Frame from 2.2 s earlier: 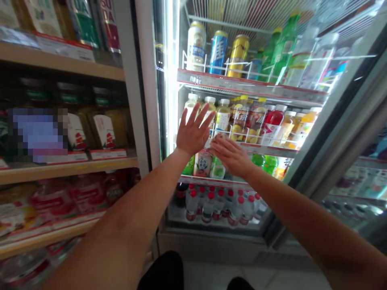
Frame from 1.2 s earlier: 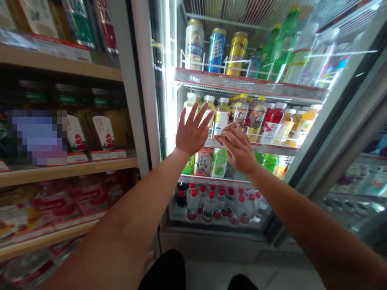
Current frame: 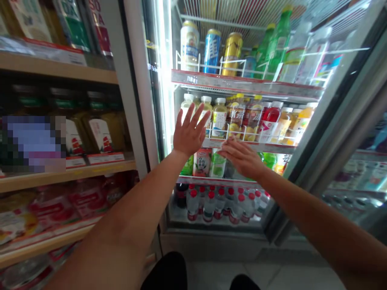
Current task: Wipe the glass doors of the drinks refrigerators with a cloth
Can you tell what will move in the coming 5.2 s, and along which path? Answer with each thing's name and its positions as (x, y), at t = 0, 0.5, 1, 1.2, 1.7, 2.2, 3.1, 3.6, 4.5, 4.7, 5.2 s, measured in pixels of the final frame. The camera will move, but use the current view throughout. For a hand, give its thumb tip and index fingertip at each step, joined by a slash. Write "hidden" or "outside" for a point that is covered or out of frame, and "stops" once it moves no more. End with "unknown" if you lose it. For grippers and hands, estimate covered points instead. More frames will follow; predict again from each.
small patterned cloth: (232, 147) (251, 148) (233, 179) (234, 154) (225, 156) (246, 131) (263, 90) (262, 80) (229, 127) (239, 121) (230, 134)
left hand: (203, 129)/(210, 112) (202, 149)/(209, 135) (200, 161)/(203, 147) (200, 161)/(203, 147) (199, 161)/(202, 148) (199, 153)/(203, 141) (212, 107)/(218, 85) (213, 107)/(218, 86) (212, 107)/(218, 86) (213, 108)/(217, 87) (213, 111)/(218, 87)
right hand: (229, 158)/(218, 152) (247, 158)/(239, 149) (233, 187)/(227, 178) (228, 166)/(223, 156) (222, 169)/(215, 159) (242, 142)/(236, 130) (255, 104)/(248, 88) (250, 98)/(245, 78) (225, 142)/(213, 135) (232, 135)/(223, 123) (227, 152)/(215, 145)

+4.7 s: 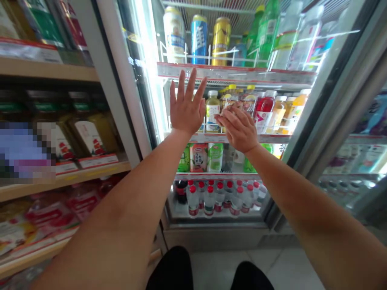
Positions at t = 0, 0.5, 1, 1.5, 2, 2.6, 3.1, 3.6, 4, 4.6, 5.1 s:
small patterned cloth: (231, 114) (223, 127) (250, 82) (253, 78) (237, 101) (224, 108) (239, 91) (247, 84) (247, 90) (263, 90) (254, 98)
right hand: (226, 128)/(216, 117) (221, 146)/(209, 140) (241, 100)/(236, 80) (245, 96)/(240, 74) (233, 117)/(223, 101) (224, 123)/(209, 114) (235, 108)/(223, 94) (240, 104)/(230, 85) (240, 109)/(229, 92) (255, 106)/(250, 86) (247, 115)/(241, 97)

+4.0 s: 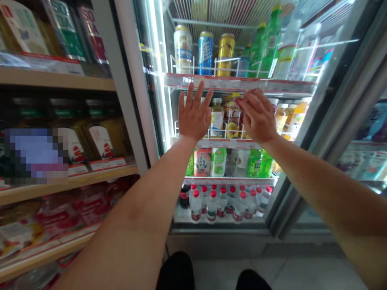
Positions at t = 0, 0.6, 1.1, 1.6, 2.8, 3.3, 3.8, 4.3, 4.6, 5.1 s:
small patterned cloth: (251, 99) (266, 99) (258, 106) (258, 109) (272, 87) (285, 95) (272, 100) (245, 102) (236, 89) (217, 111)
left hand: (209, 110)/(213, 90) (209, 110)/(213, 90) (209, 112)/(213, 89) (208, 111)/(213, 90) (208, 110)/(213, 90) (209, 110)/(214, 89) (209, 110)/(213, 88) (208, 110)/(214, 89) (209, 111)/(211, 87) (212, 119)/(221, 102)
right hand: (244, 116)/(235, 101) (258, 114)/(254, 96) (251, 122)/(246, 106) (252, 124)/(245, 109) (260, 106)/(259, 84) (274, 111)/(272, 91) (261, 117)/(261, 97) (239, 117)/(233, 99) (234, 101)/(221, 86) (243, 120)/(245, 98)

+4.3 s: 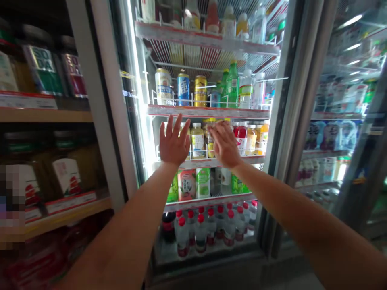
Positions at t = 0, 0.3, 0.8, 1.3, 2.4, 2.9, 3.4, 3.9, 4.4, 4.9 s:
small patterned cloth: (218, 129) (210, 120) (196, 138) (197, 150) (226, 138) (232, 137) (230, 146) (221, 130) (208, 121) (195, 123)
left hand: (188, 137)/(191, 120) (188, 138)/(189, 119) (192, 144)/(198, 130) (203, 165)/(205, 151) (225, 154)/(237, 138) (232, 145)/(242, 136) (224, 151)/(240, 146) (216, 143)/(231, 134) (206, 135)/(218, 126) (196, 137)/(205, 125)
right hand: (216, 141)/(208, 127) (209, 129)/(197, 118) (219, 144)/(217, 127) (237, 151)/(240, 136) (244, 132)/(250, 119) (247, 129)/(253, 115) (248, 131)/(254, 117) stops

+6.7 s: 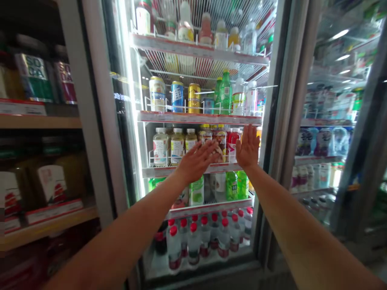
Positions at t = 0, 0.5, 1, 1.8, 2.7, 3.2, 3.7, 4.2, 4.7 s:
small patterned cloth: (212, 151) (218, 130) (220, 143) (221, 147) (199, 148) (193, 141) (212, 168) (153, 151) (154, 143)
left hand: (208, 160)/(221, 152) (218, 145)/(224, 133) (217, 153)/(227, 141) (217, 156)/(227, 148) (192, 160)/(207, 151) (198, 158)/(205, 144) (204, 170)/(214, 165) (154, 166)/(160, 150) (156, 159)/(161, 143)
right hand: (238, 141)/(245, 126) (238, 141)/(245, 125) (238, 141)/(244, 126) (236, 144)/(244, 128) (235, 146)/(244, 131) (232, 156)/(242, 142) stops

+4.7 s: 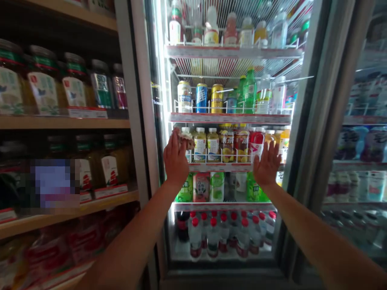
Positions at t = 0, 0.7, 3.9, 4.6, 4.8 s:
small patterned cloth: (184, 140) (209, 154) (235, 149) (244, 171) (211, 152)
left hand: (184, 154)/(190, 140) (204, 163)/(213, 157) (227, 160)/(238, 150) (234, 174)/(247, 169) (211, 168)/(216, 153)
right hand: (254, 156)/(267, 142) (232, 164)/(237, 149) (271, 167)/(282, 151) (270, 168)/(282, 156) (270, 169)/(282, 155)

